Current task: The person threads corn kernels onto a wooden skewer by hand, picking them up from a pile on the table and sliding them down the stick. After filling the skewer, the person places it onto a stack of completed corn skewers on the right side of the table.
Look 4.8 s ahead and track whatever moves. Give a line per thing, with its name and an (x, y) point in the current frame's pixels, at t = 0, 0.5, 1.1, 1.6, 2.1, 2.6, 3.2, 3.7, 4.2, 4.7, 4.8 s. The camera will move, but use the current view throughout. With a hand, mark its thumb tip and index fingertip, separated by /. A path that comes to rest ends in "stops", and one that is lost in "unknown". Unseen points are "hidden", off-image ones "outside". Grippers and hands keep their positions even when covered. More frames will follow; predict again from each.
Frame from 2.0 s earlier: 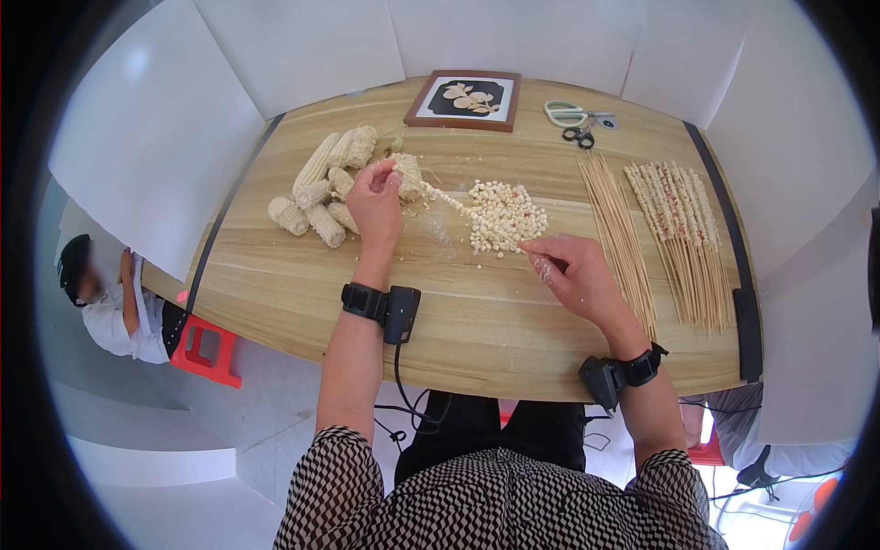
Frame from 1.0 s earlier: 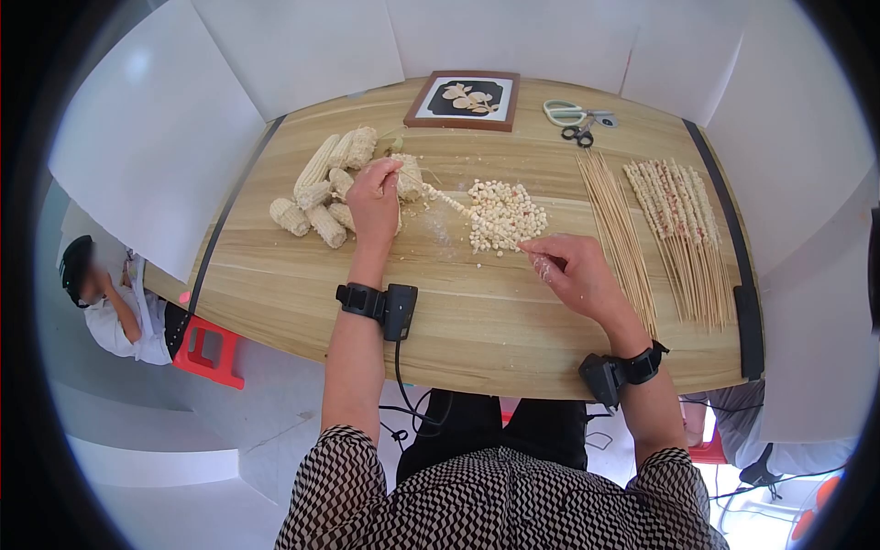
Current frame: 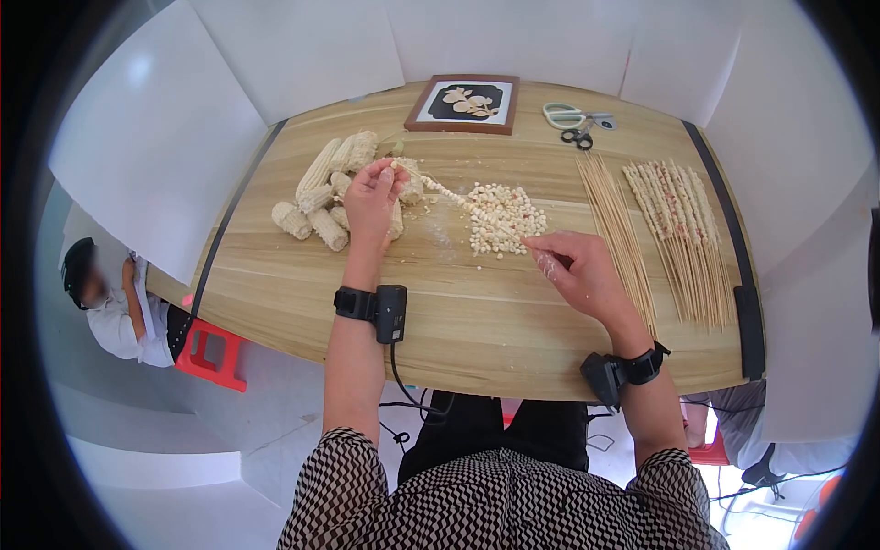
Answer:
wooden skewer with corn kernels: (462, 202) (465, 198) (479, 185) (488, 212) stops
left hand: (389, 169)/(392, 160) (393, 173)/(398, 165) (433, 185)/(440, 188) (431, 188)/(438, 181) (422, 183)/(429, 174) (424, 183)/(431, 173) (418, 182)/(422, 173) (421, 180)/(424, 170) (423, 180)/(427, 171) (420, 177)/(434, 175) (420, 178)/(434, 176)
right hand: (541, 258)/(529, 242) (541, 256)/(530, 240) (546, 242)/(536, 227) (562, 264)/(552, 250) stops

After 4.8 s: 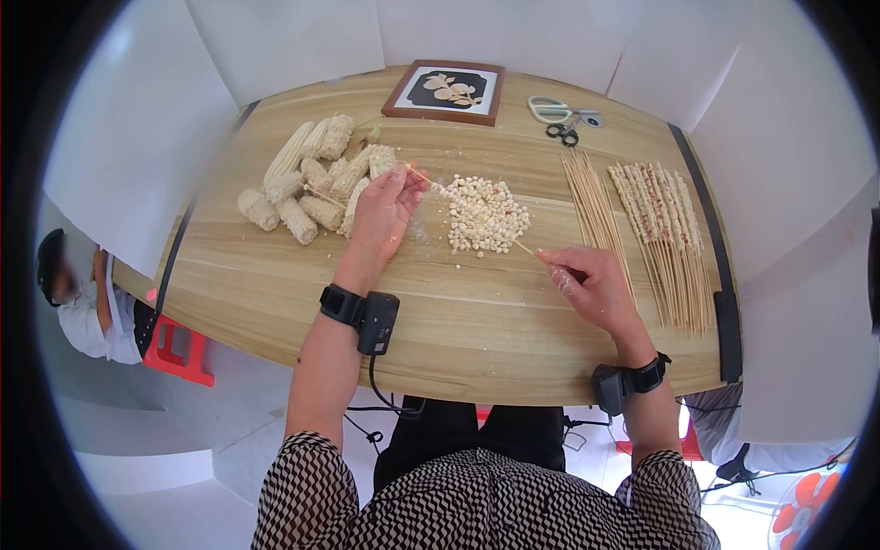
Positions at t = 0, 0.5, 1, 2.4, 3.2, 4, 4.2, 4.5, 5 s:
wooden skewer with corn kernels: (474, 210) (473, 214) (471, 207) (498, 189) (462, 208) (460, 209) (461, 210) (462, 216) (470, 210)
left hand: (399, 168)/(414, 166) (404, 169)/(418, 171) (421, 176)/(432, 183) (459, 221)/(462, 214) (394, 169)/(396, 159) (393, 171)/(392, 163) (395, 170)/(393, 164) (396, 176)/(395, 169) (418, 180)/(421, 171)
right hand: (554, 271)/(542, 253) (551, 272)/(540, 256) (545, 270)/(535, 252) (548, 256)/(544, 239) (538, 272)/(528, 254) stops

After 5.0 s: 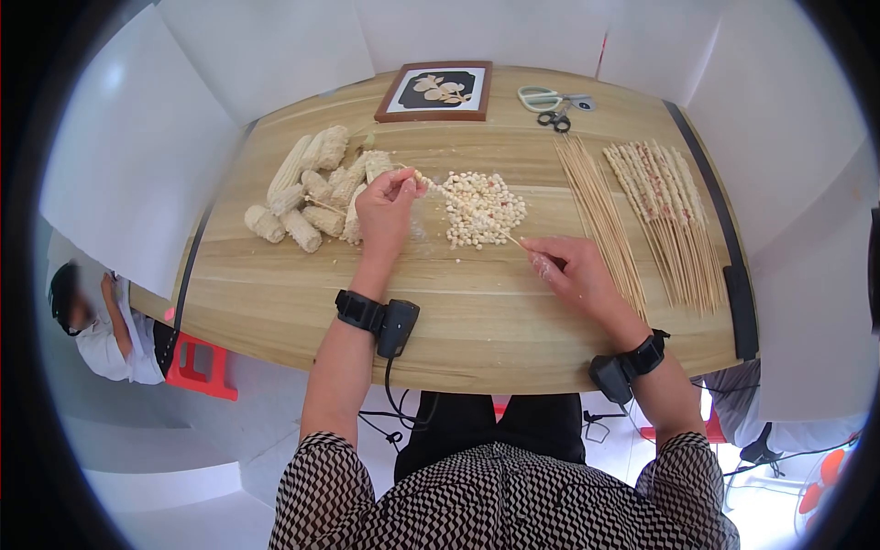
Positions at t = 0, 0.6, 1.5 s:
wooden skewer with corn kernels: (462, 205) (476, 184) (469, 191)
left hand: (411, 180)/(413, 171) (430, 196)/(430, 185) (423, 185)/(423, 180)

